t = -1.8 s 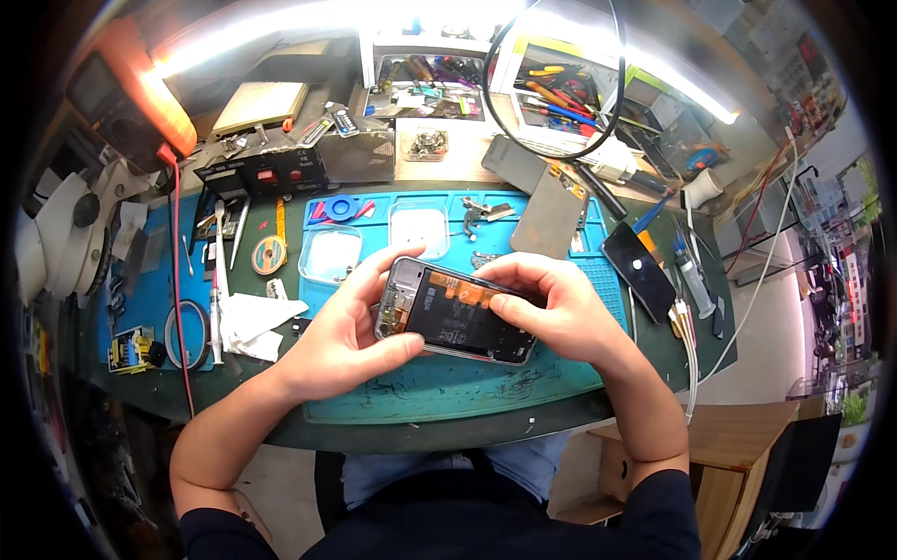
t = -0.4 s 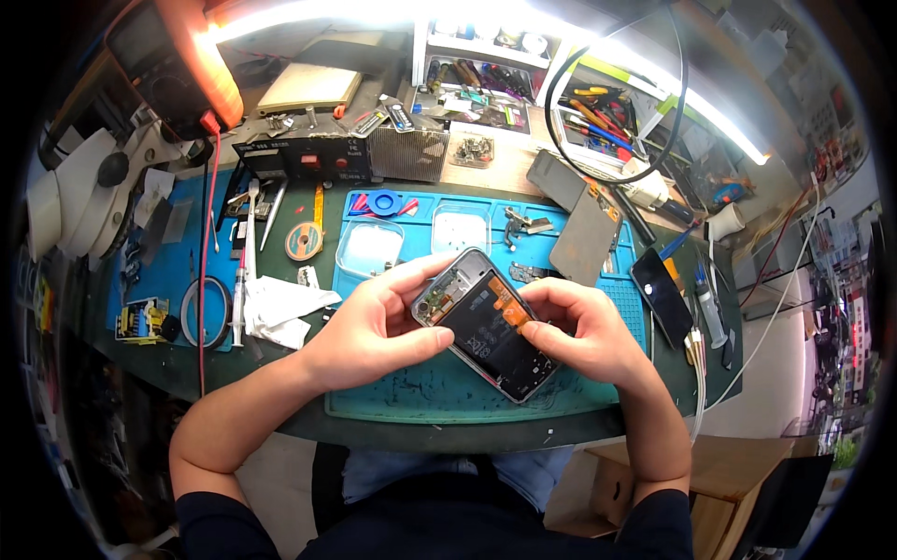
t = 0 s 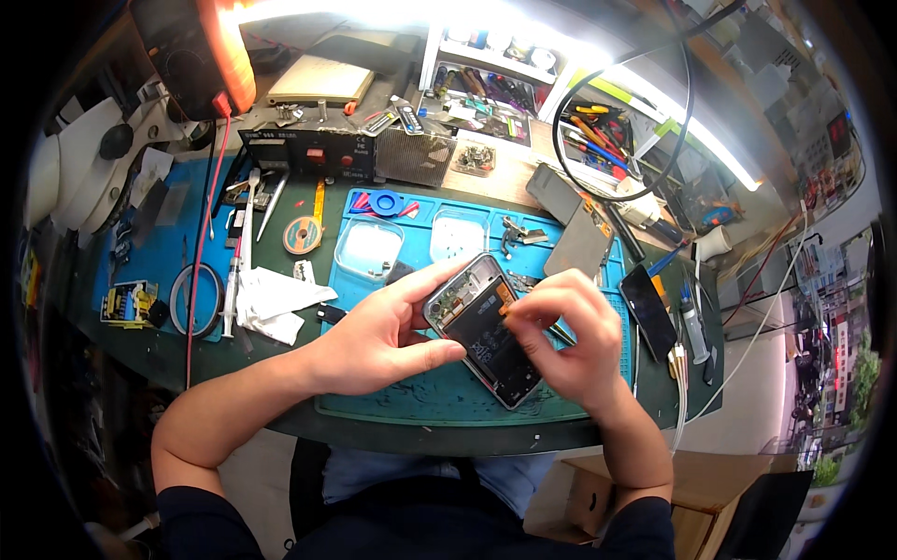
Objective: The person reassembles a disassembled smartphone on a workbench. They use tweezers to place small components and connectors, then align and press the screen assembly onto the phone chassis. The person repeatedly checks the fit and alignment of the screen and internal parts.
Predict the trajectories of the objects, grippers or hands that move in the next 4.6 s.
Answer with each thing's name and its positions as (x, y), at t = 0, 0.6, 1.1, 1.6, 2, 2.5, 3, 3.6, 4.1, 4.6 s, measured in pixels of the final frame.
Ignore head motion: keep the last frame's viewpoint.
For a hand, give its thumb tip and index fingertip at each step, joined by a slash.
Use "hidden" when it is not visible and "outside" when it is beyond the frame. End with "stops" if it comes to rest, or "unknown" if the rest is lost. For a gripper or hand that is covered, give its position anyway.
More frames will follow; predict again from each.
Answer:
opened smartphone chassis: (485, 330) (482, 333) (485, 351) (486, 341) (481, 336) (476, 333) (473, 325) (473, 324) (476, 338) (484, 340)
left hand: (461, 357)/(473, 263) (464, 360)/(480, 259) (466, 363)/(483, 264) (464, 359)/(486, 268) (452, 342)/(477, 273) (448, 344)/(465, 277) (441, 342)/(456, 280) (439, 344)/(455, 278) (451, 347)/(460, 277) (452, 350)/(468, 277)
right hand: (510, 324)/(514, 306) (470, 333)/(471, 318) (471, 335)/(480, 323) (473, 342)/(478, 329) (472, 355)/(469, 337) (474, 357)/(466, 334) (475, 360)/(466, 332) (468, 364)/(459, 333) (484, 340)/(483, 319) (499, 315)/(500, 294)

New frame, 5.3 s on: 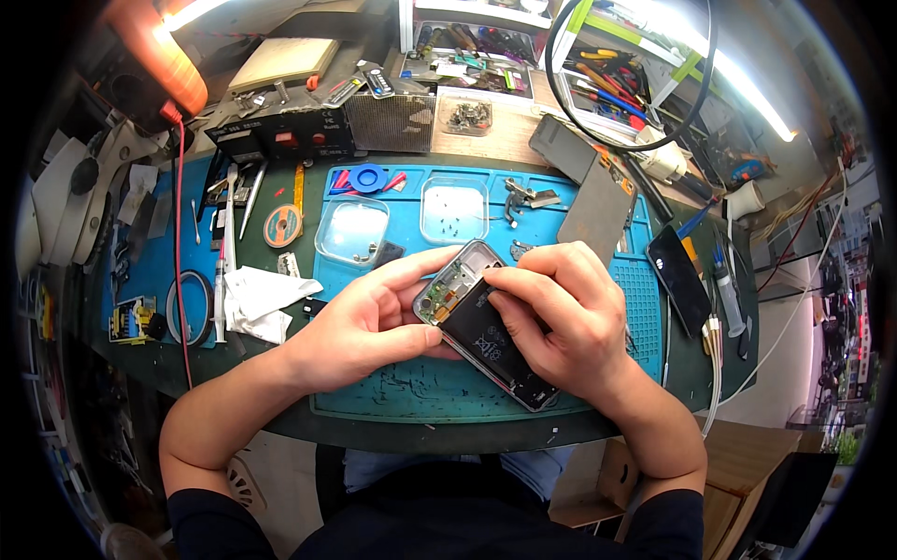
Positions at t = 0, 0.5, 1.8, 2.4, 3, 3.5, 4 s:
opened smartphone chassis: (485, 326) (484, 326) (488, 355) (486, 366) (482, 349) (406, 310) (408, 320)
metal tweezers: (611, 334) (611, 334) (611, 334) (599, 325) (671, 400) (664, 398) (660, 398)
left hand: (447, 341)/(466, 254) (447, 341)/(464, 253) (418, 391)/(447, 284) (426, 426)/(416, 330) (440, 413)/(459, 318) (327, 302)/(427, 313) (323, 309)/(425, 317)

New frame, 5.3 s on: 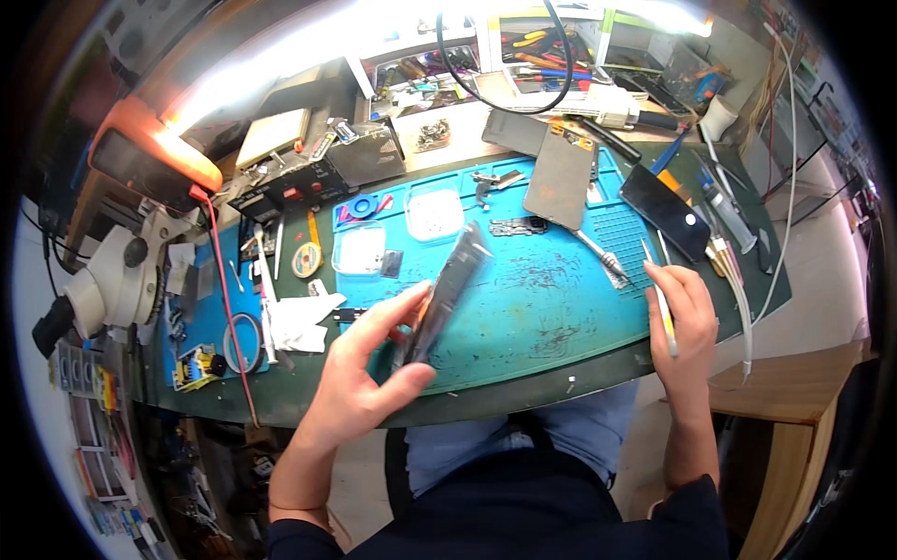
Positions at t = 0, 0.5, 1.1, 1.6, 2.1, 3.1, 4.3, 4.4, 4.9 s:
opened smartphone chassis: (446, 301) (475, 343) stops
phone screen panel with orange flex cable: (561, 176) (561, 176) (561, 176) (562, 178) (581, 177) (472, 333) (480, 320) (488, 316) (501, 309)
left hand: (427, 367)/(423, 284) (437, 380)/(423, 312) (448, 413)/(443, 368) (444, 407)/(443, 366) (440, 404)/(437, 364) (413, 333)/(424, 300) (405, 339)/(389, 285) (405, 343)/(378, 283) (436, 378)/(406, 286)
right hand: (658, 294)/(651, 267) (680, 294)/(659, 262) (681, 280)/(673, 259) (566, 193)/(603, 154) (611, 180)/(600, 179) (522, 311)/(499, 291) (535, 350)/(498, 283) (544, 341)/(505, 275) (560, 335)/(522, 265)

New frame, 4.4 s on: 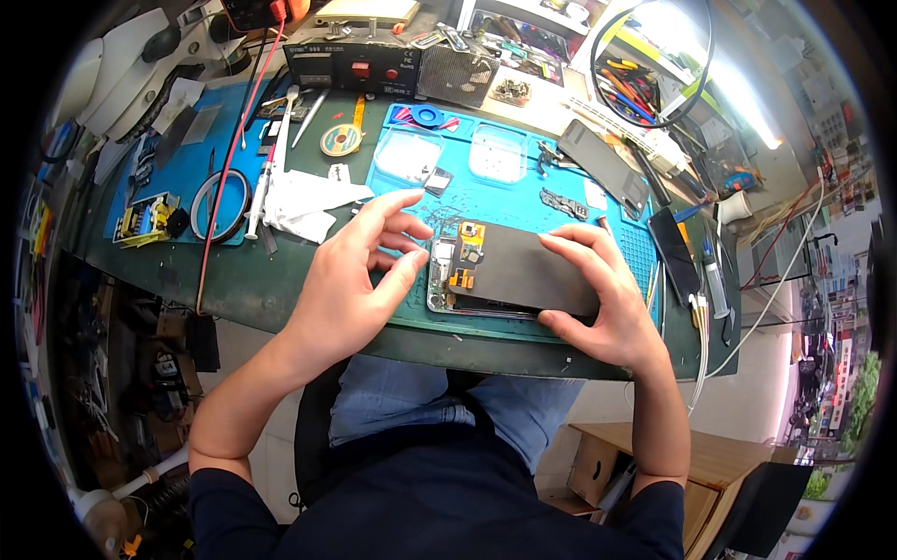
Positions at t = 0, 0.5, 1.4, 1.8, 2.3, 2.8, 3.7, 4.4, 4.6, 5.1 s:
phone screen panel with orange flex cable: (526, 270) (542, 268) (493, 270) (441, 307) (435, 385) (414, 394) (386, 318) (388, 296) (400, 278) (394, 258)
left hand: (424, 267)/(417, 195) (434, 318)/(461, 207) (461, 335)/(447, 180) (420, 335)/(450, 216) (434, 415)/(456, 309) (423, 443)/(441, 329) (360, 359)/(432, 255) (377, 339)/(441, 235) (387, 319)/(440, 227) (404, 297)/(430, 221)
right hand: (552, 317)/(547, 241) (568, 316)/(568, 238) (516, 344)/(530, 250) (460, 400)/(492, 294) (458, 371)/(478, 353) (454, 388)/(476, 368) (454, 380)/(415, 354) (460, 367)/(419, 321) (473, 360)/(441, 310) (494, 328)/(515, 285)

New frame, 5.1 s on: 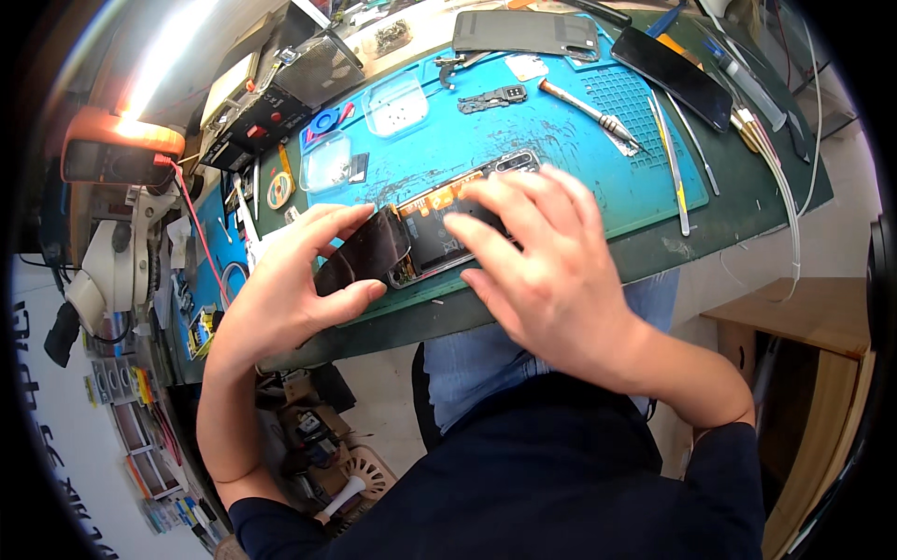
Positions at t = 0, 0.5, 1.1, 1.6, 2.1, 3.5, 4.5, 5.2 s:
opened smartphone chassis: (455, 224) (464, 229) (458, 159) (402, 78) (349, 11) (387, 24) (356, 6) (346, 25)
phone screen panel with orange flex cable: (364, 256) (360, 250) (319, 258) (310, 207) (355, 192) (316, 199) (317, 179) (305, 196)
left hand: (375, 289)/(368, 208) (365, 282)/(376, 198) (316, 225)/(345, 164) (332, 234)/(309, 138) (398, 238)/(342, 119) (293, 194)/(275, 140) (335, 181)/(289, 109) (335, 186)/(309, 130)
right hand: (484, 273)/(465, 220) (501, 245)/(475, 177) (474, 180)/(424, 78) (342, 86)/outside (269, 22)/outside (342, 48)/outside (352, 2)/outside (357, 1)/(345, 6)

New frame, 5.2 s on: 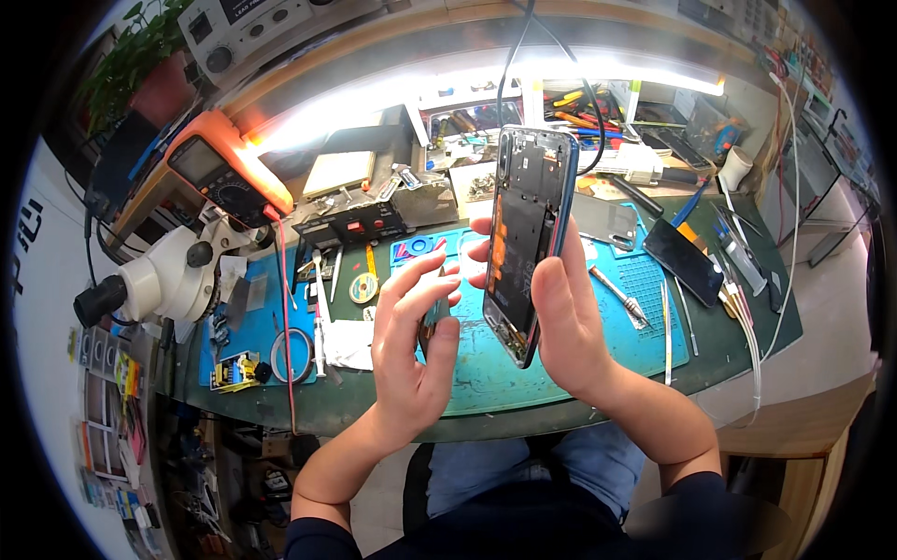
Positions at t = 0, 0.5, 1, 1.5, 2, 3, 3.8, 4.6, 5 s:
phone screen panel with orange flex cable: (433, 322) (473, 316) (464, 324) (468, 332) (465, 328) (439, 272) (436, 277) (443, 277) (444, 278)
left hand: (453, 321)/(453, 278) (496, 372)/(486, 282) (492, 381)/(478, 282) (494, 373)/(477, 278) (498, 370)/(474, 273) (518, 374)/(464, 272) (520, 379)/(459, 275) (523, 379)/(465, 277) (523, 379)/(468, 277)
right hand: (559, 258)/(506, 198) (537, 312)/(536, 185) (466, 311)/(529, 172) (513, 293)/(529, 187) (509, 290)/(528, 188) (568, 276)/(550, 192) (559, 283)/(551, 192) (551, 287)/(547, 188) (550, 287)/(547, 187)

